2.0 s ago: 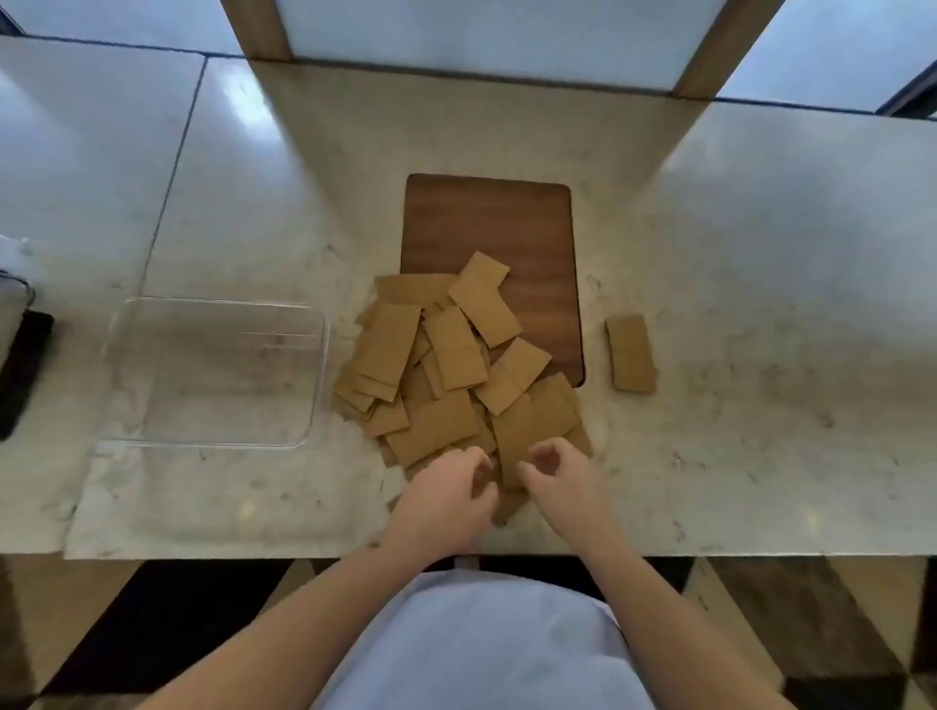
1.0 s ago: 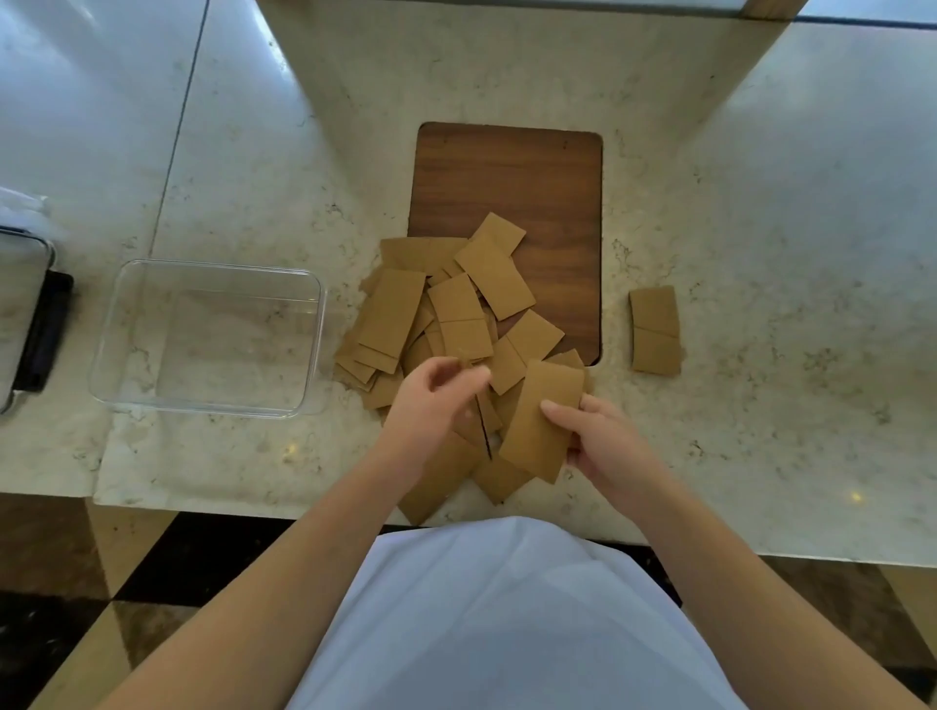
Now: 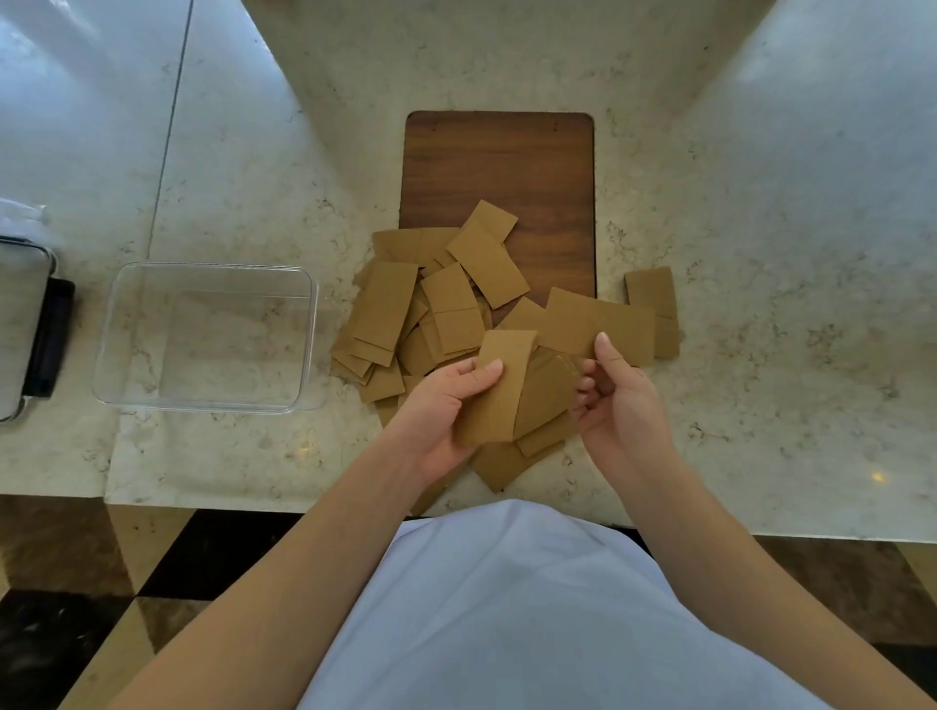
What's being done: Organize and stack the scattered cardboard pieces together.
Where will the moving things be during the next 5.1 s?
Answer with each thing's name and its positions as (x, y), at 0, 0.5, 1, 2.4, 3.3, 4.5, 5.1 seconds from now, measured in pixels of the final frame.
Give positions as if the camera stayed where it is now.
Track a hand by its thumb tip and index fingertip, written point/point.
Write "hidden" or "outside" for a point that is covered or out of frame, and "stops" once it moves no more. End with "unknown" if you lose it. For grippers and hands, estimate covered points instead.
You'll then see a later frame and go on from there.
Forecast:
stack of brown cardboard sleeves: hidden hidden (485, 381) (421, 403) (424, 408) (429, 414) (478, 448)
brown cardboard sleeve: (597, 328) (601, 324) (543, 305) hidden hidden hidden hidden
brown cardboard sleeve: (496, 386) (504, 424) (485, 381) hidden hidden hidden hidden
brown cardboard sleeve: (452, 307) (452, 307) (452, 307) (448, 306) (472, 307) hidden hidden
brown cardboard sleeve: (520, 325) (520, 325) hidden hidden hidden (516, 332) (508, 403)
left hand: (501, 368)/(519, 368) (500, 457)/(526, 388) (488, 324)/(484, 309) (405, 349)/(435, 350) (418, 355)/(433, 351) (434, 370)/(447, 359) (521, 415)/(527, 380)
right hand: (592, 338)/(590, 355) (592, 336)/(592, 349) (534, 327)/(532, 349) (448, 323)/(491, 322) (471, 307)/(492, 313) (511, 320)/(536, 298) (500, 369)/(504, 356)

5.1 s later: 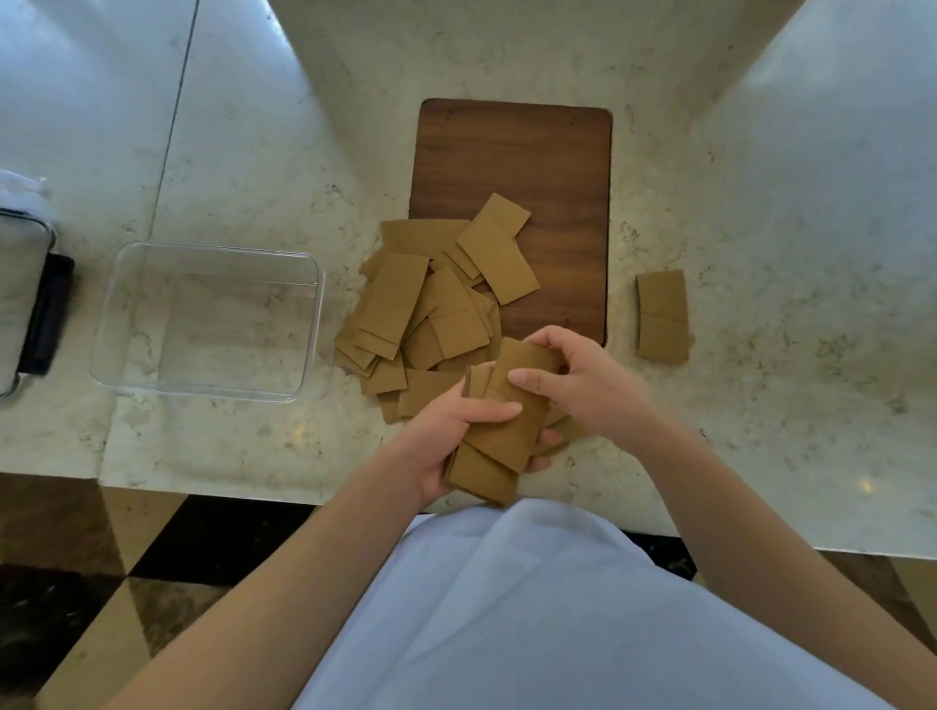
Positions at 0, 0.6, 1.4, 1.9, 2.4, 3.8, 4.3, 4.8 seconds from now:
stack of brown cardboard sleeves: (483, 447) (455, 428) (471, 424) (468, 424) (462, 418) (468, 424) (473, 433) (483, 451)
brown cardboard sleeve: hidden hidden hidden (544, 430) (544, 430) (553, 438) (538, 400) (499, 426)
left hand: (529, 415)/(535, 379) (481, 429)/(477, 368) (468, 350)/(487, 368) (467, 355)/(481, 368) (456, 350)/(474, 361) (484, 375)/(492, 361) (496, 387)/(493, 375) (507, 408)/(510, 388)
right hand: (509, 367)/(513, 355) (547, 419)/(528, 348) (545, 381)/(557, 401) (541, 389)/(543, 370) (540, 400)/(550, 371) (541, 438)/(562, 433) (547, 393)/(540, 382) (498, 407)/(516, 387)

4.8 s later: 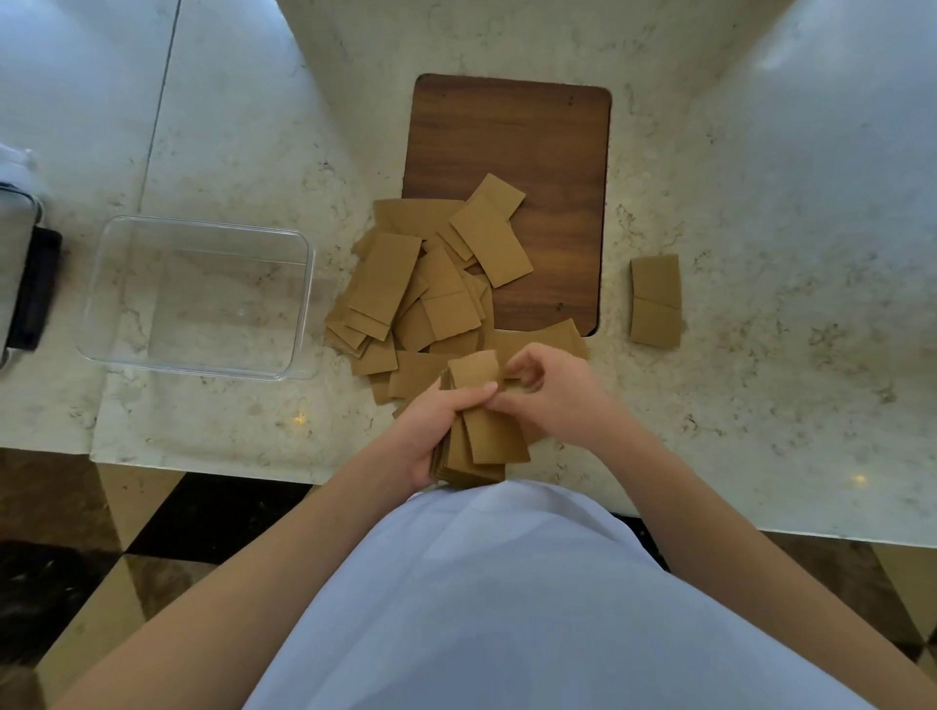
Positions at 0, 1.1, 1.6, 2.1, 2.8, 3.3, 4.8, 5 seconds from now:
stack of brown cardboard sleeves: (471, 432) (473, 410) (457, 407) (460, 418) (453, 407) (442, 403) (355, 403) (359, 401)
brown cardboard sleeve: (537, 344) (537, 344) (530, 354) (547, 378) hidden hidden hidden hidden
brown cardboard sleeve: hidden hidden (516, 430) (516, 430) (511, 435) (532, 415) hidden hidden
brown cardboard sleeve: hidden hidden hidden hidden hidden hidden (427, 446) (459, 413)
left hand: (496, 389)/(500, 370) (484, 351)/(488, 356) (444, 333)/(476, 352) (467, 350)/(477, 366) (438, 335)/(467, 344) (425, 329)/(454, 346) (330, 342)/(355, 343) (342, 340)/(363, 341)
right hand: (487, 389)/(506, 370) (494, 383)/(506, 403) (545, 377)/(542, 326) (528, 358)/(550, 385) (512, 434)/(511, 389) (531, 418)/(532, 424) (435, 455)/(423, 432) (437, 403)/(455, 412)

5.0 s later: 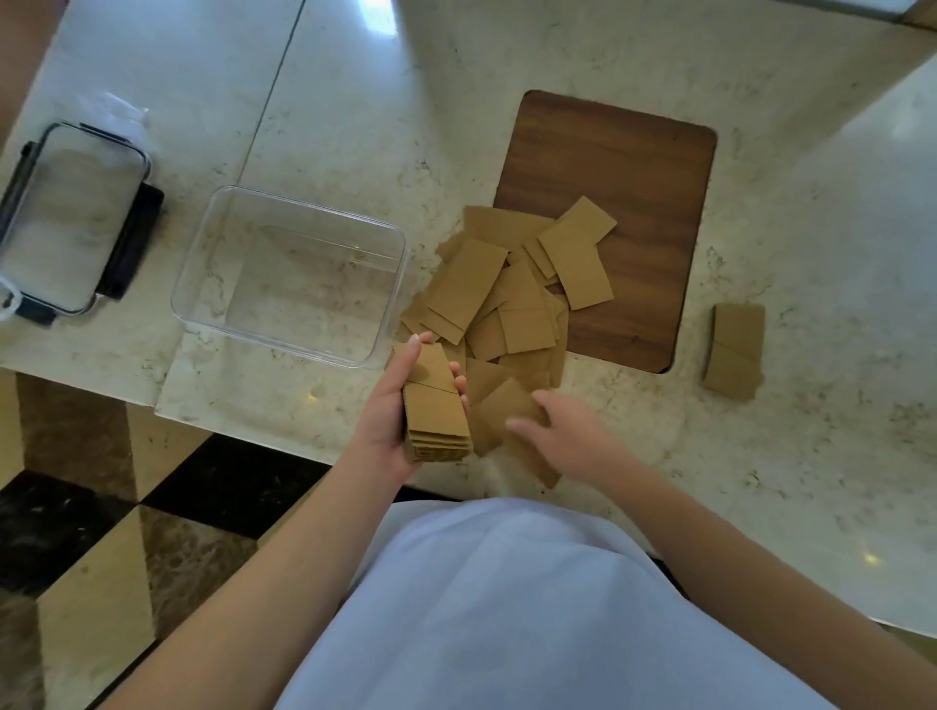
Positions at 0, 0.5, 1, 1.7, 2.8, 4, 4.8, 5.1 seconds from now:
stack of brown cardboard sleeves: (433, 403) (484, 428) (451, 431) (467, 423) (440, 418) (471, 440) (435, 392) (436, 400)
brown cardboard sleeve: (524, 430) (521, 463) hidden hidden hidden hidden hidden hidden
brown cardboard sleeve: hidden hidden hidden hidden (517, 403) (474, 437) hidden hidden
left hand: (429, 340)/(444, 344) (506, 370)/(539, 397) (469, 370)/(477, 369) (464, 352)/(483, 362) (448, 366)/(442, 363) (498, 410)/(522, 406) (430, 328)/(455, 340) (447, 351)/(459, 331)
right hand: (504, 417)/(519, 428) (523, 453)/(533, 433) (509, 425)/(508, 385) (536, 377)/(526, 400) (521, 400)/(532, 419) (470, 344)/(466, 353) (454, 276)/(502, 267) (465, 274)/(488, 267)

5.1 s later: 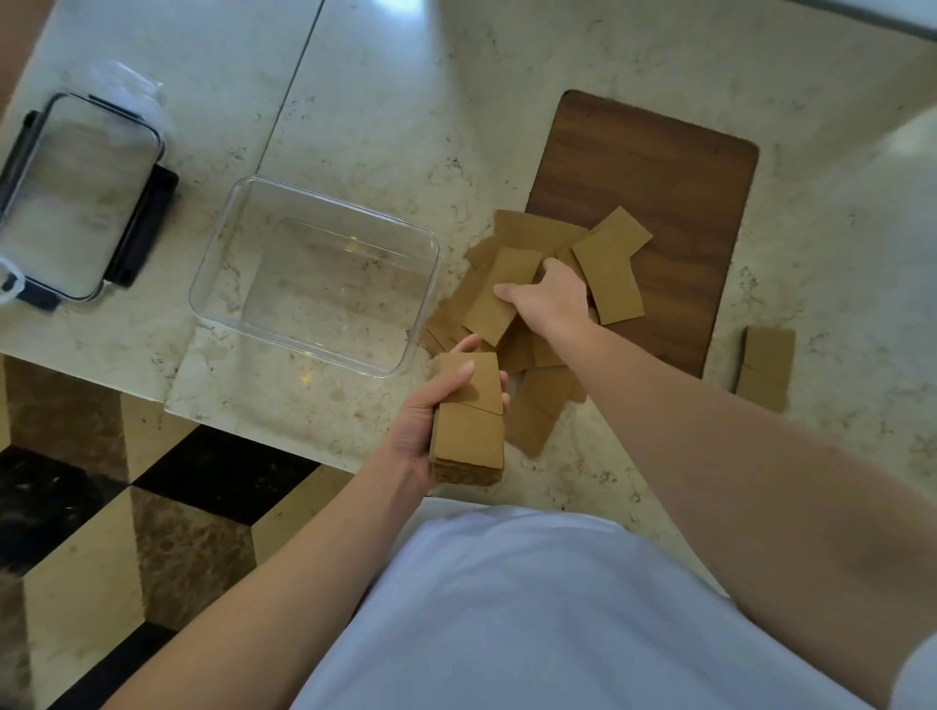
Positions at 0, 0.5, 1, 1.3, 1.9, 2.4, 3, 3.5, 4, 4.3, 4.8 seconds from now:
stack of brown cardboard sleeves: (468, 417) (492, 434) (513, 429) (498, 432) (473, 428) (471, 426) (497, 418) (487, 432) (461, 410) (453, 401) (477, 421)
brown cardboard sleeve: (501, 296) (579, 354) (520, 416) hidden hidden hidden hidden hidden hidden hidden hidden
brown cardboard sleeve: hidden (503, 314) (503, 314) (503, 314) (496, 301) (512, 304) (504, 404) hidden hidden hidden hidden
brown cardboard sleeve: hidden hidden hidden hidden hidden hidden (567, 312) (567, 312) (529, 324) (522, 329) (552, 344)
left hand: (485, 370)/(492, 345) (514, 399)/(521, 377) (502, 366)/(529, 368) (516, 392)/(520, 355) (471, 365)/(492, 360) (467, 361)/(484, 364) (501, 377)/(513, 358) (502, 384)/(521, 368) (467, 386)/(474, 346) (457, 374)/(465, 356) (487, 389)/(496, 377)
right hand: (497, 283)/(519, 276) (581, 348)/(576, 361) (561, 429)/(522, 397) (574, 383)/(537, 377) (481, 318)/(532, 311) (509, 320)/(505, 318) (537, 387)/(529, 386) (541, 406)/(475, 393) (478, 324)/(525, 282) (485, 323)/(529, 282) (557, 352)/(555, 341)

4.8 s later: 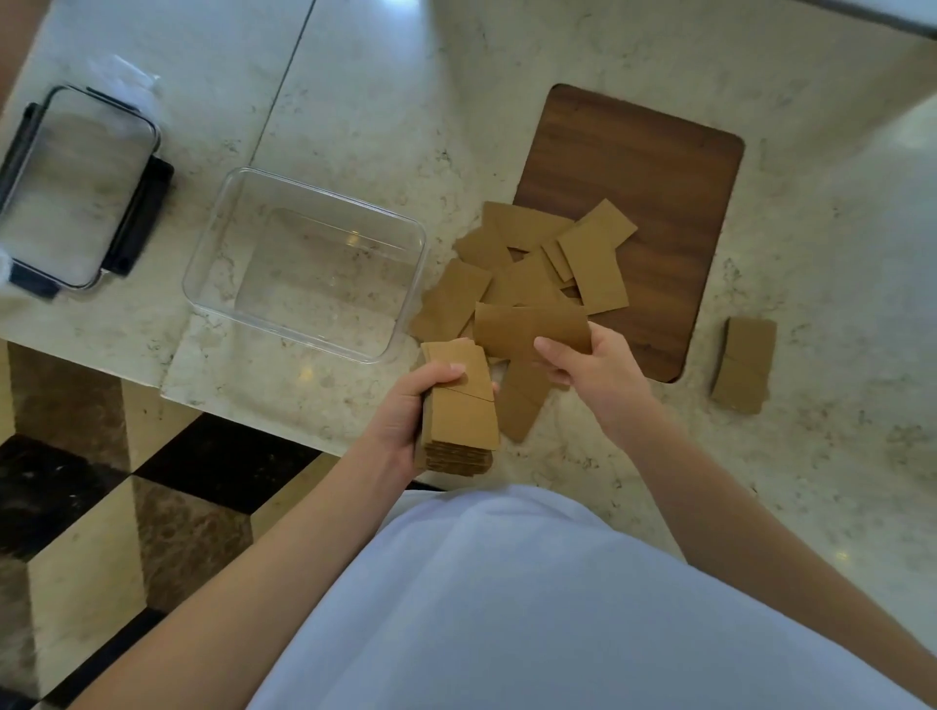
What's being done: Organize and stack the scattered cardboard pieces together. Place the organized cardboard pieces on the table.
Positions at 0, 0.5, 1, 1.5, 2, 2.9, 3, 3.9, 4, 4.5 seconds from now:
stack of brown cardboard sleeves: (460, 405) (481, 436) (465, 435) (462, 410) (531, 419) (751, 412) (772, 394) (754, 348) (755, 348) (763, 360)
brown cardboard sleeve: (533, 331) (495, 413) hidden hidden hidden hidden hidden hidden hidden hidden
brown cardboard sleeve: hidden (550, 309) (540, 307) (564, 306) (587, 380) hidden hidden hidden hidden hidden
left hand: (469, 374)/(480, 364) (499, 392)/(501, 351) (481, 399)/(496, 366) (474, 371)/(484, 336) (553, 377)/(556, 367) (795, 391)/(727, 362) (812, 374)/(724, 354) (767, 332)/(732, 334) (764, 339)/(735, 338) (814, 275)/(753, 268)
right hand: (538, 340)/(537, 329) (491, 450)/(479, 408) (514, 323)/(558, 307) (574, 302)/(557, 328) (603, 376)/(586, 396) (766, 401)/(739, 405) (782, 382)/(759, 387) (764, 345)/(763, 344) (766, 349)/(773, 344) (735, 426)/(823, 348)

